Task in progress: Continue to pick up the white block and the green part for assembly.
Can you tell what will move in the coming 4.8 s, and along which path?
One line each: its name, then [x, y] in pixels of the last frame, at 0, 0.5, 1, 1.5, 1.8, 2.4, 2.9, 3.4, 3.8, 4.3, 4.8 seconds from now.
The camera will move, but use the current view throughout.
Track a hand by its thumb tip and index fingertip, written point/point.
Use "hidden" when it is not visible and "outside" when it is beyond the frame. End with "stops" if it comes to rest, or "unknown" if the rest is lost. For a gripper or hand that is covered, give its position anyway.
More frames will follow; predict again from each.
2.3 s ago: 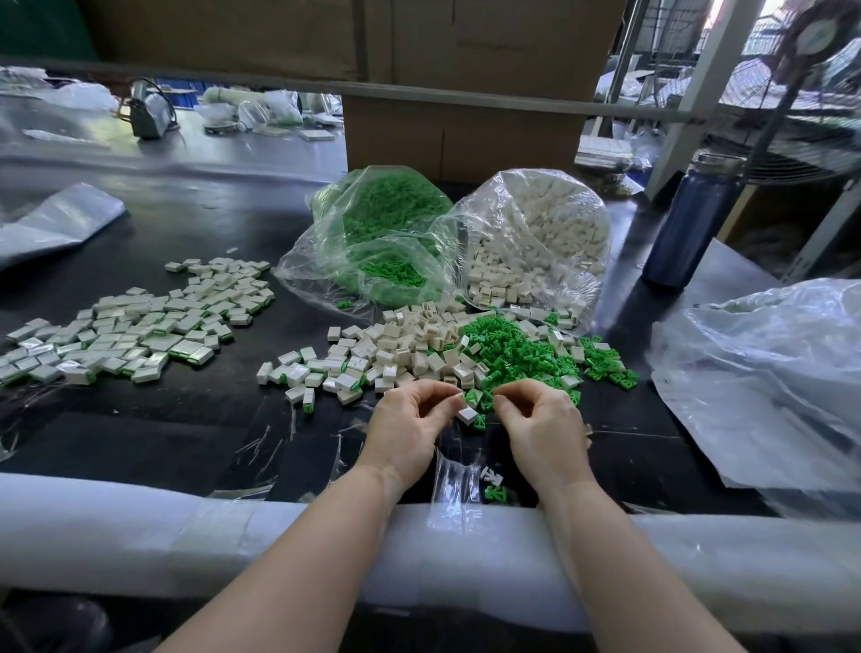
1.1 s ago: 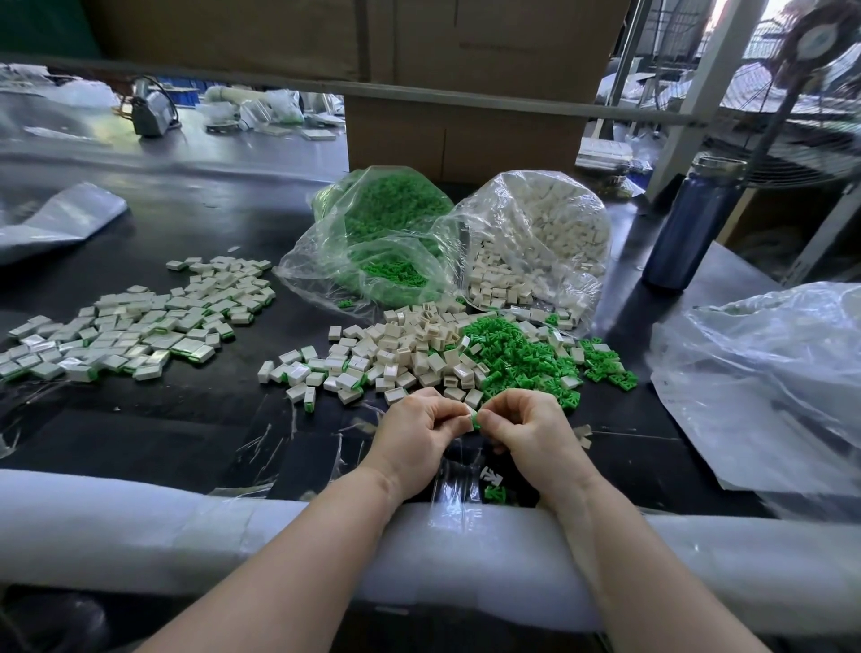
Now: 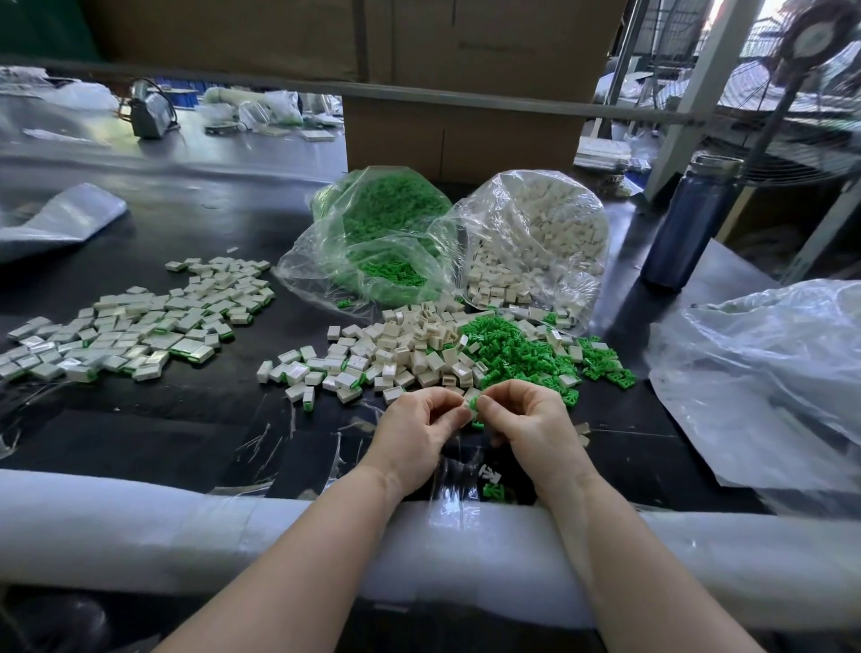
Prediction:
left hand: [470, 407]/[476, 407] [471, 410]/[473, 403] [463, 406]/[477, 399] [486, 412]/[491, 403] [483, 412]/[491, 403] [481, 418]/[491, 414] [479, 420]/[490, 416] [475, 403]/[477, 401] [475, 408]/[478, 403] [386, 379]/[378, 353] [412, 392]/[401, 365]
right hand: [470, 399]/[471, 406] [465, 409]/[467, 416] [466, 401]/[469, 402] [463, 402]/[455, 412] [468, 401]/[447, 407] [466, 402]/[456, 413] [468, 404]/[454, 416] [474, 388]/[468, 385] [471, 400]/[471, 402] [479, 395]/[485, 400] [490, 396]/[488, 398]

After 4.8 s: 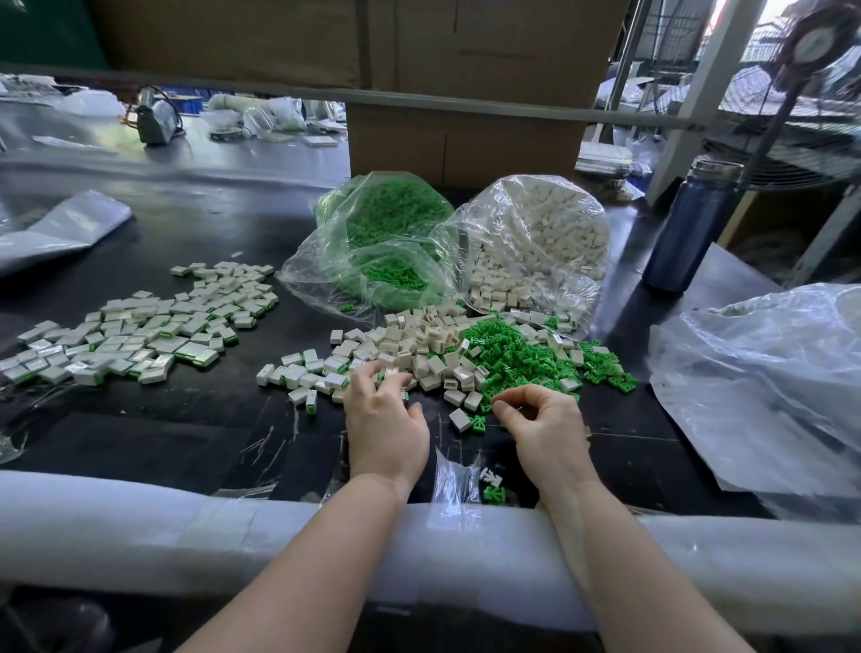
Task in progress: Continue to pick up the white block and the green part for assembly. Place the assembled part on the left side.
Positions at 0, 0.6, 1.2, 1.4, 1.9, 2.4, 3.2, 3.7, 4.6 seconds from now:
white block: [460, 420] [460, 421] [462, 409] [465, 409] [469, 403] [468, 424] [468, 414] [468, 409] [467, 424]
green plastic part: [486, 407] [485, 404] [484, 402] [479, 404] [473, 410] [473, 425] [482, 413] [478, 417] [471, 424]
left hand: [414, 395]/[403, 368] [468, 418]/[461, 411] [467, 412]/[468, 406] [469, 412]/[467, 407] [468, 409]/[472, 406] [467, 422]/[471, 415] [477, 422]/[481, 404] [463, 407]/[468, 411] [466, 420]/[473, 418]
right hand: [491, 400]/[489, 402] [474, 414]/[474, 402] [489, 392]/[483, 397] [484, 396]/[479, 401] [474, 405]/[468, 401] [472, 417]/[464, 418] [479, 406]/[477, 406] [470, 408]/[471, 417] [469, 422]/[473, 434]

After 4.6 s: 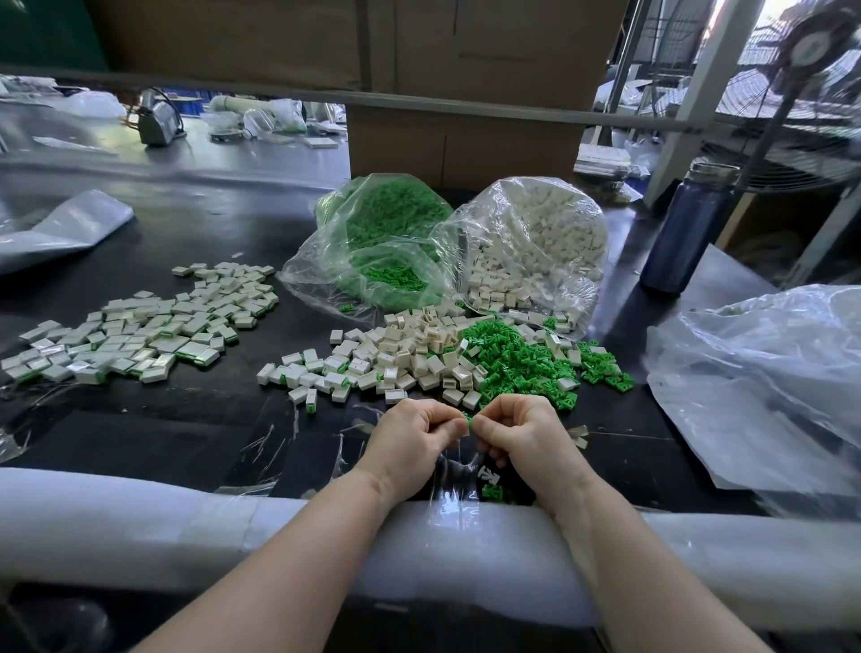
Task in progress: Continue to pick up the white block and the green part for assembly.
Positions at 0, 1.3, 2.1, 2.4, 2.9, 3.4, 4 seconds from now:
left hand: [464, 418]/[471, 417] [468, 421]/[473, 418] [463, 418]/[475, 414] [463, 414]/[475, 410] [479, 426]/[489, 418] [484, 423]/[492, 416] [476, 431]/[490, 424]
right hand: [467, 420]/[471, 432] [468, 413]/[470, 419] [460, 417]/[468, 420] [469, 401]/[471, 405] [460, 404]/[446, 420] [465, 400]/[441, 415] [463, 410]/[451, 424]

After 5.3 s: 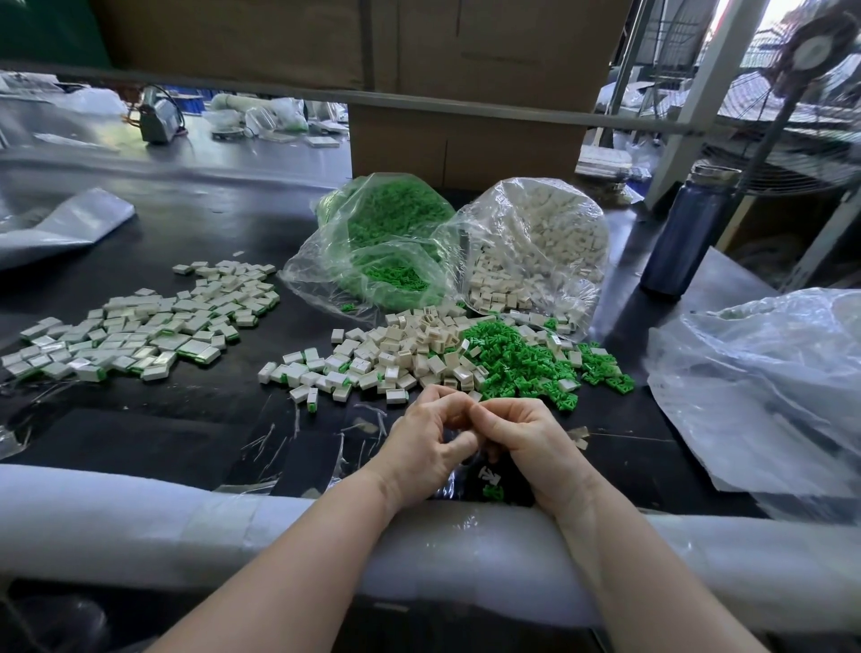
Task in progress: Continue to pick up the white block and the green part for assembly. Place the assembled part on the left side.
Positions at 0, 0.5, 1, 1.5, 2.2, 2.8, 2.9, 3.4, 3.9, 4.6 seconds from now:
white block: hidden hidden hidden [466, 410] [455, 405] [417, 401] [411, 400] [381, 397] stops
green plastic part: hidden hidden hidden [468, 407] [460, 402] hidden hidden hidden hidden [386, 405]
green plastic part: hidden hidden hidden [468, 421] [468, 421] [468, 421] [468, 421] [468, 421] [466, 423] [482, 404]
left hand: [478, 432]/[490, 424] [479, 434]/[489, 427] [482, 433]/[490, 429] [471, 412]/[476, 407] [460, 405]/[466, 397] [417, 402]/[402, 364] [418, 402]/[402, 363] [448, 416]/[468, 377] [452, 414]/[465, 372] [449, 412]/[460, 385]
right hand: [464, 409]/[449, 424] [465, 409]/[452, 426] [464, 411]/[451, 427] [476, 397]/[469, 396] [477, 400]/[479, 404] [512, 396]/[508, 400] [510, 397]/[507, 401] [474, 415]/[464, 397] [465, 424]/[466, 411] [487, 398]/[483, 403]

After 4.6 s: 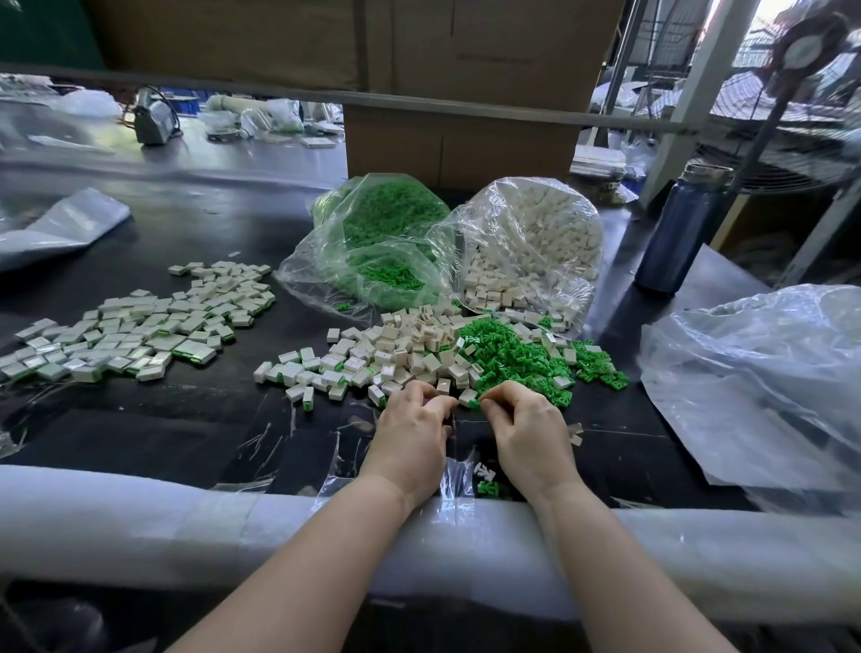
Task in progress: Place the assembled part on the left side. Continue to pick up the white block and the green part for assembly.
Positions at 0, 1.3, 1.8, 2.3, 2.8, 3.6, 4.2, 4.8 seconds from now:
white block: [448, 408] [454, 405] [458, 413] [460, 412] [460, 420] [468, 414] [462, 414] [463, 422]
green plastic part: [476, 401] [478, 402] [470, 403] [466, 407] [467, 416] [467, 413] [467, 411] hidden
left hand: [444, 410]/[455, 383] [457, 409]/[463, 395] [465, 417]/[471, 402] [463, 417]/[462, 409] [460, 418]/[466, 411] [469, 421]/[473, 412] [462, 412]/[466, 416] [463, 418]/[472, 427]
right hand: [482, 395]/[478, 400] [480, 402]/[475, 396] [473, 403]/[467, 399] [469, 408]/[465, 402] [466, 417]/[463, 409] [467, 420]/[470, 412] [468, 410]/[469, 417] [462, 417]/[464, 427]

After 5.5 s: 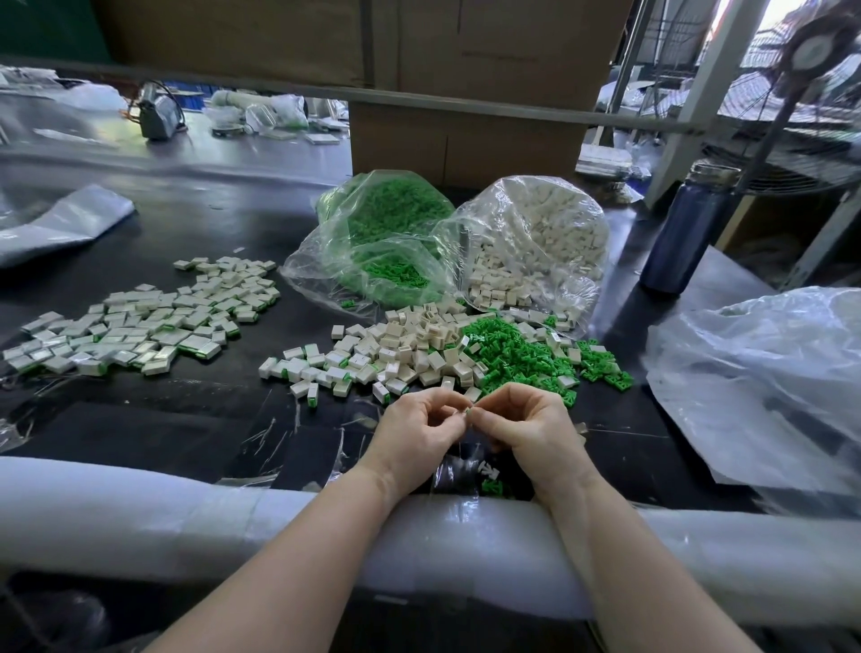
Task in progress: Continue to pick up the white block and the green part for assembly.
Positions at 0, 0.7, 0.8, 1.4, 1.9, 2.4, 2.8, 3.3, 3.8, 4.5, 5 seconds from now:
left hand: [467, 414]/[478, 412] [481, 417]/[486, 410] [482, 417]/[488, 413] [481, 425]/[487, 421] stops
right hand: [462, 416]/[471, 416] [465, 398]/[448, 414] [463, 401]/[450, 418] [466, 403]/[446, 420] [466, 400]/[450, 422] [466, 402]/[451, 422] [468, 401]/[446, 418] [465, 401]/[454, 422] stops

